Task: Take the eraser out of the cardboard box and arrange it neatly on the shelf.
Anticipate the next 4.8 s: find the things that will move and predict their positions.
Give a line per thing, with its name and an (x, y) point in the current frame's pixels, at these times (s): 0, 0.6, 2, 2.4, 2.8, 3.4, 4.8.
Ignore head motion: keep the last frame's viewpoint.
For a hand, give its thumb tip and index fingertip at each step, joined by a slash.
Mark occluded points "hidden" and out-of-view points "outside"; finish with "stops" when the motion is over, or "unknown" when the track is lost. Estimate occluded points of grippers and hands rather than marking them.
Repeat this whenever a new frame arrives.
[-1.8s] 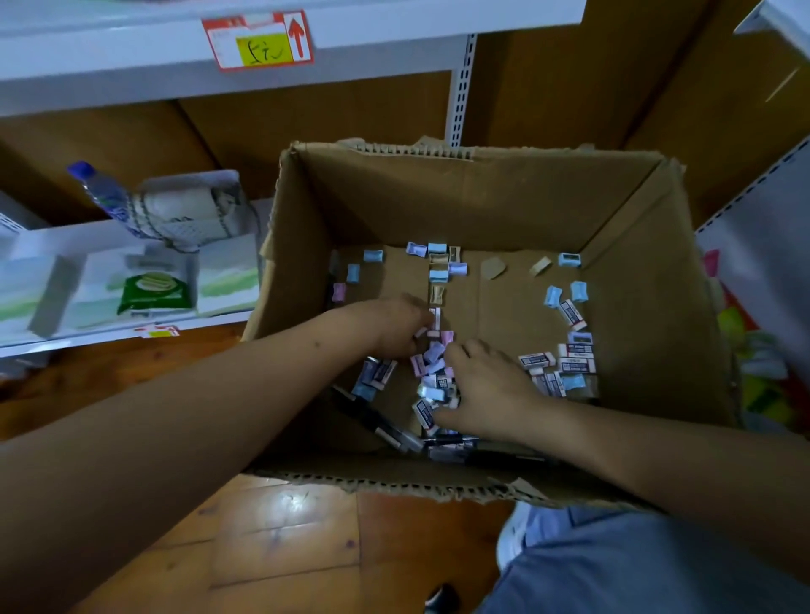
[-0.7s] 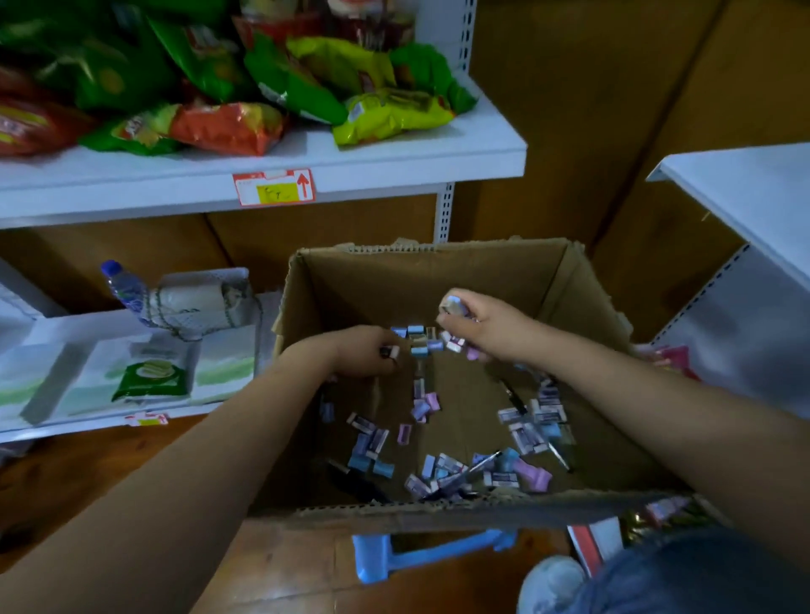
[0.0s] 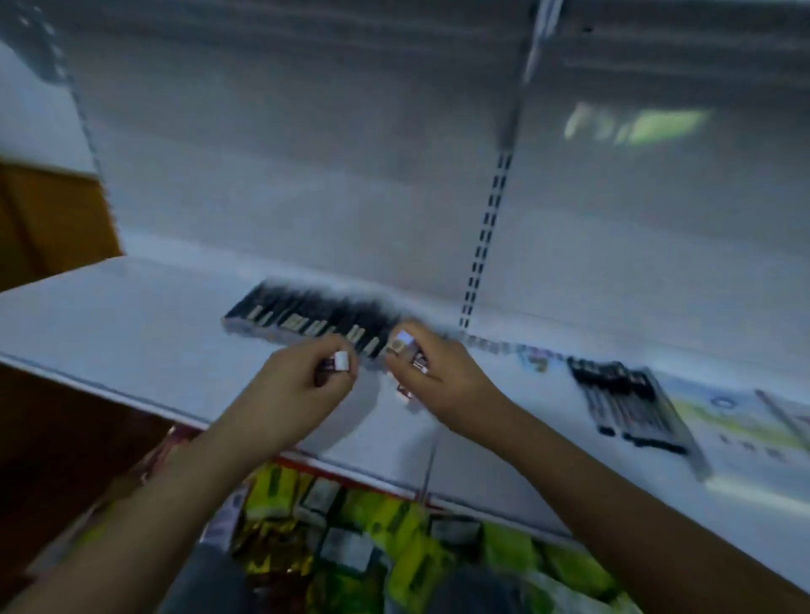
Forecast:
white eraser with black label: (338, 362) (493, 403) (483, 341) (463, 343) (469, 356) (471, 356) hidden
handful of erasers and sharpeners: (406, 354) (549, 419) hidden hidden hidden hidden hidden
left hand: (358, 371)/(349, 381) (485, 411)/(493, 394) (491, 351)/(494, 321) (475, 348)/(472, 336) (484, 361)/(474, 348) (473, 362)/(478, 337) (498, 375)/(501, 358)
right hand: (386, 356)/(394, 364) (525, 430)/(513, 375) (535, 345)/(539, 345) (513, 355)/(516, 351) (509, 359)/(511, 348) (518, 353)/(513, 351) (509, 387)/(512, 383)

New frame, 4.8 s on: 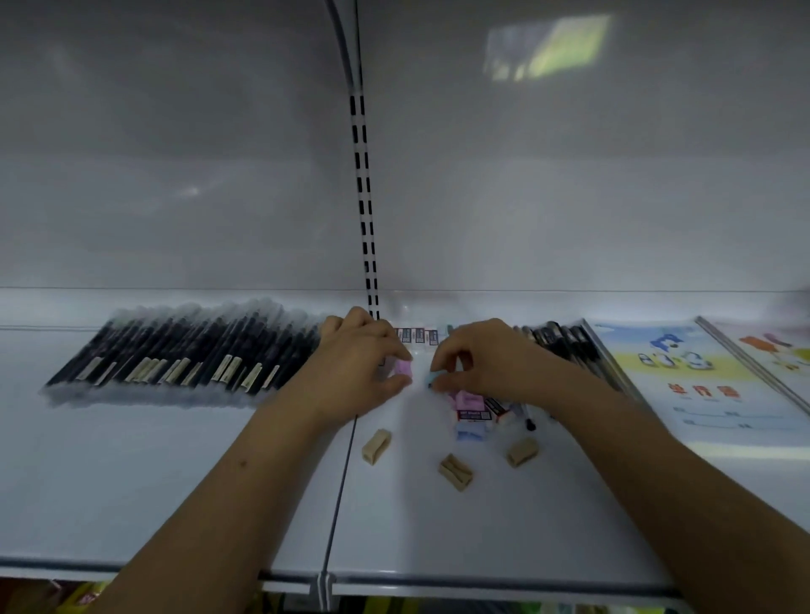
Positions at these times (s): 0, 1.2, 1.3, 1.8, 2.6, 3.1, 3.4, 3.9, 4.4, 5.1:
pink pencil sharpener: (401, 368) hidden hidden (433, 330) (505, 325) hidden hidden hidden hidden hidden
light blue pencil sharpener: (437, 379) (494, 323) (492, 322) (485, 332) hidden hidden hidden hidden hidden hidden
pink pencil sharpener: hidden hidden hidden hidden hidden hidden (468, 406) (468, 406) (468, 406) (461, 369)
blue pencil sharpener: hidden (504, 398) (504, 398) (504, 398) (504, 398) (504, 398) (504, 398) (504, 398) (504, 398) (518, 382)
left hand: (416, 374)/(418, 351) (413, 313)/(428, 313) (418, 315)/(433, 311) (439, 344)/(444, 315) (485, 357)/(492, 338) (476, 361)/(477, 329) (465, 356)/(463, 343) (466, 352)/(459, 324) (464, 348)/(453, 321) (465, 374)/(476, 361)
right hand: (429, 387)/(434, 379) (490, 331)/(482, 312) (490, 330)/(483, 310) (480, 339)/(477, 323) (501, 331)/(511, 328) (492, 354)/(491, 344) (480, 353)/(489, 343) (486, 349)/(493, 326) (482, 347)/(489, 320) (506, 398)/(493, 376)

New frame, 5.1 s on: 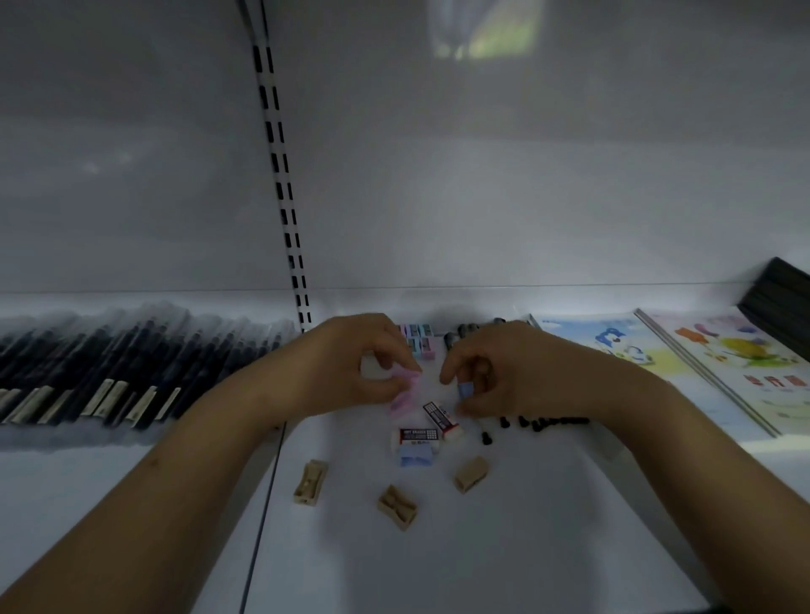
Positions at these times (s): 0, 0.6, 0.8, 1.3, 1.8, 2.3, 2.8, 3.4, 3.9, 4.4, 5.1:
tan pencil sharpener: (310, 482) (310, 482) (310, 482) (310, 482) (310, 482) (310, 482) (310, 482) (310, 482) (310, 482) (312, 476) (381, 353)
tan pencil sharpener: (471, 473) (471, 473) (471, 473) (471, 473) (471, 473) (471, 473) (471, 473) (471, 473) (471, 473) (466, 473) (441, 340)
lavender pencil sharpener: (415, 454) (415, 454) (415, 454) (415, 454) (415, 454) (415, 454) (415, 455) (422, 353) (409, 368) stops
pink pencil sharpener: (405, 376) (398, 366) (396, 363) (435, 339) (453, 343) (440, 350) hidden hidden hidden hidden hidden
pink pencil sharpener: (402, 404) (402, 404) (402, 404) (402, 404) (408, 404) (387, 376) (397, 383) (386, 379) (382, 372) (386, 388) hidden
blue pencil sharpener: (466, 389) (438, 326) (438, 332) hidden hidden hidden hidden hidden hidden hidden hidden
left hand: (408, 385)/(419, 369) (402, 362)/(419, 347) (405, 365)/(418, 350) (440, 345)/(432, 335) (417, 409)/(417, 385) (394, 383)/(388, 372) (401, 410)/(416, 369) (393, 395)/(396, 368) (393, 390)/(387, 364) (339, 519)/(346, 476) (377, 381)/(392, 345)
right hand: (454, 409)/(439, 386) (451, 320)/(440, 316) (446, 327)/(437, 324) (439, 324)/(432, 325) (454, 344)/(448, 337) (448, 353)/(444, 345) (410, 471)/(405, 440) (416, 358)/(418, 349) (415, 373)/(407, 362) (455, 520)/(447, 481) (433, 362)/(437, 347)

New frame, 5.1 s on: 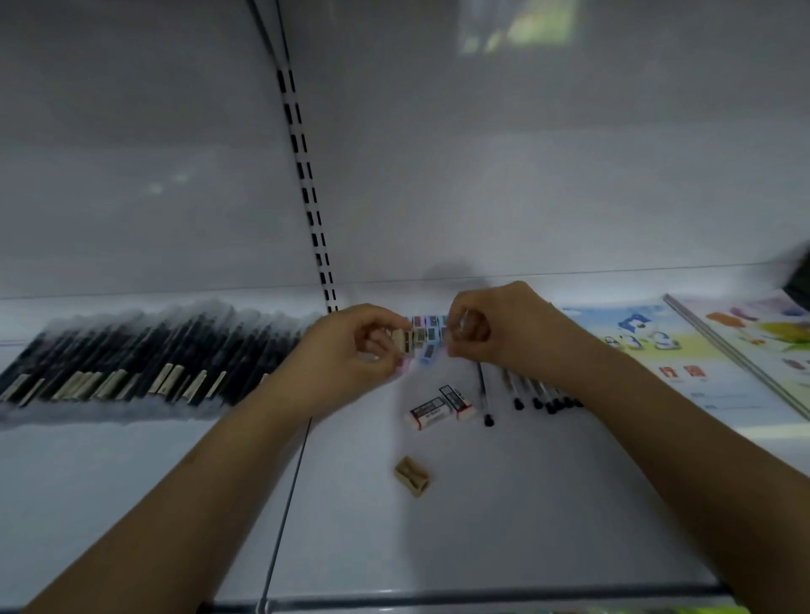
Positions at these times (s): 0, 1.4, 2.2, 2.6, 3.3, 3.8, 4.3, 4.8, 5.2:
tan pencil sharpener: (400, 341) (408, 369) hidden hidden hidden hidden hidden hidden hidden
tan pencil sharpener: (411, 476) (411, 476) (411, 476) (411, 476) (404, 447) (464, 336) (449, 354) hidden hidden
tan pencil sharpener: (458, 328) (439, 352) hidden hidden hidden hidden hidden hidden hidden
left hand: (396, 365)/(409, 332) (412, 380)/(418, 360) (382, 369)/(399, 360) (402, 370)/(415, 351) (382, 361)/(399, 351) (404, 369)/(418, 347) (410, 368)/(423, 348) (409, 365)/(428, 348) (436, 396)/(426, 381)
right hand: (449, 348)/(453, 334) (436, 357)/(432, 350) (403, 392)/(408, 370) (460, 361)/(465, 353) (399, 467)/(380, 437) (461, 348)/(452, 337) (446, 369)/(459, 354) (449, 359)/(458, 351) (441, 386)/(440, 362)

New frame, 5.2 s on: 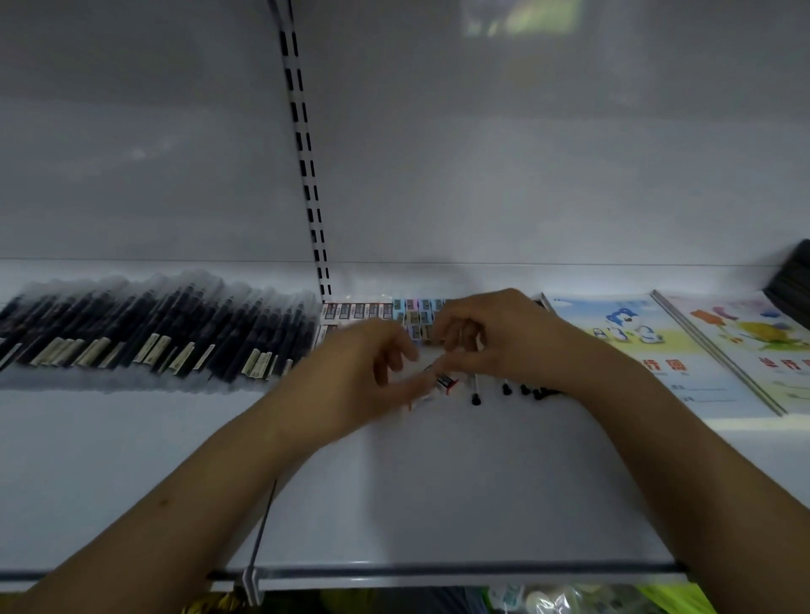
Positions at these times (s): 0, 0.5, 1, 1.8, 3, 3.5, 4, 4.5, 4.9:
white eraser with black label: (420, 398) (368, 395) (363, 383) (341, 333) hidden hidden hidden hidden hidden
white eraser with black label: (445, 381) (423, 379) (376, 388) (347, 334) hidden hidden hidden hidden hidden
left hand: (428, 378)/(419, 363) (348, 386)/(376, 348) (312, 345)/(325, 324) (316, 338)/(325, 326) unknown
right hand: (433, 368)/(433, 345) (433, 382)/(410, 368) (349, 416)/(343, 379) (333, 342)/(344, 336) unknown

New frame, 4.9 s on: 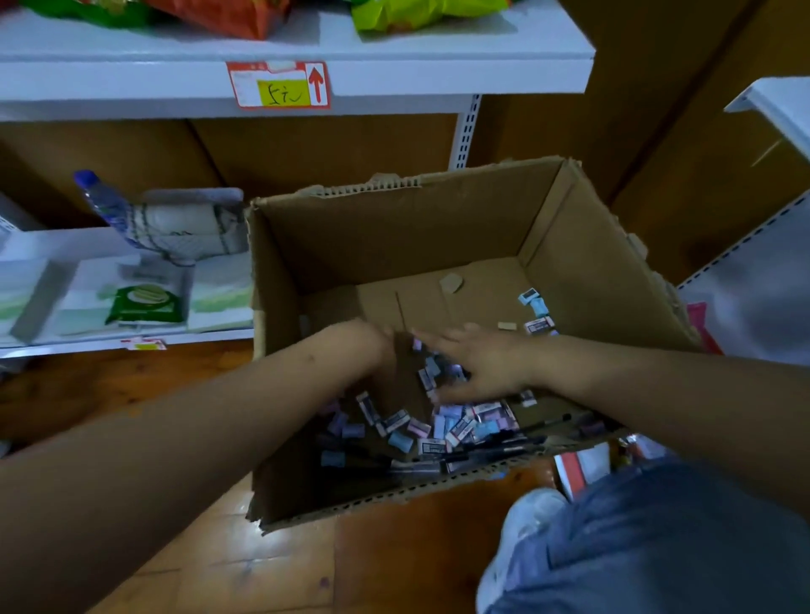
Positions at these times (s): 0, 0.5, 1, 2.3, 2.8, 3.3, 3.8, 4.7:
small handful of erasers and sharpeners: hidden (393, 456) (397, 470) (401, 295) (765, 235) hidden hidden hidden
handful of sharpeners, eraser and pen: hidden (446, 407) (444, 448) (479, 272) outside hidden hidden hidden
black gel pen: hidden hidden hidden (546, 323) outside hidden hidden hidden
left hand: (394, 408)/(387, 335) (371, 467)/(393, 429) (389, 484)/(405, 457) (420, 303)/(418, 314) (794, 170)/(785, 232) unknown
right hand: (431, 397)/(411, 326) (431, 428)/(430, 408) (438, 479)/(429, 431) (454, 274)/(459, 277) outside unknown

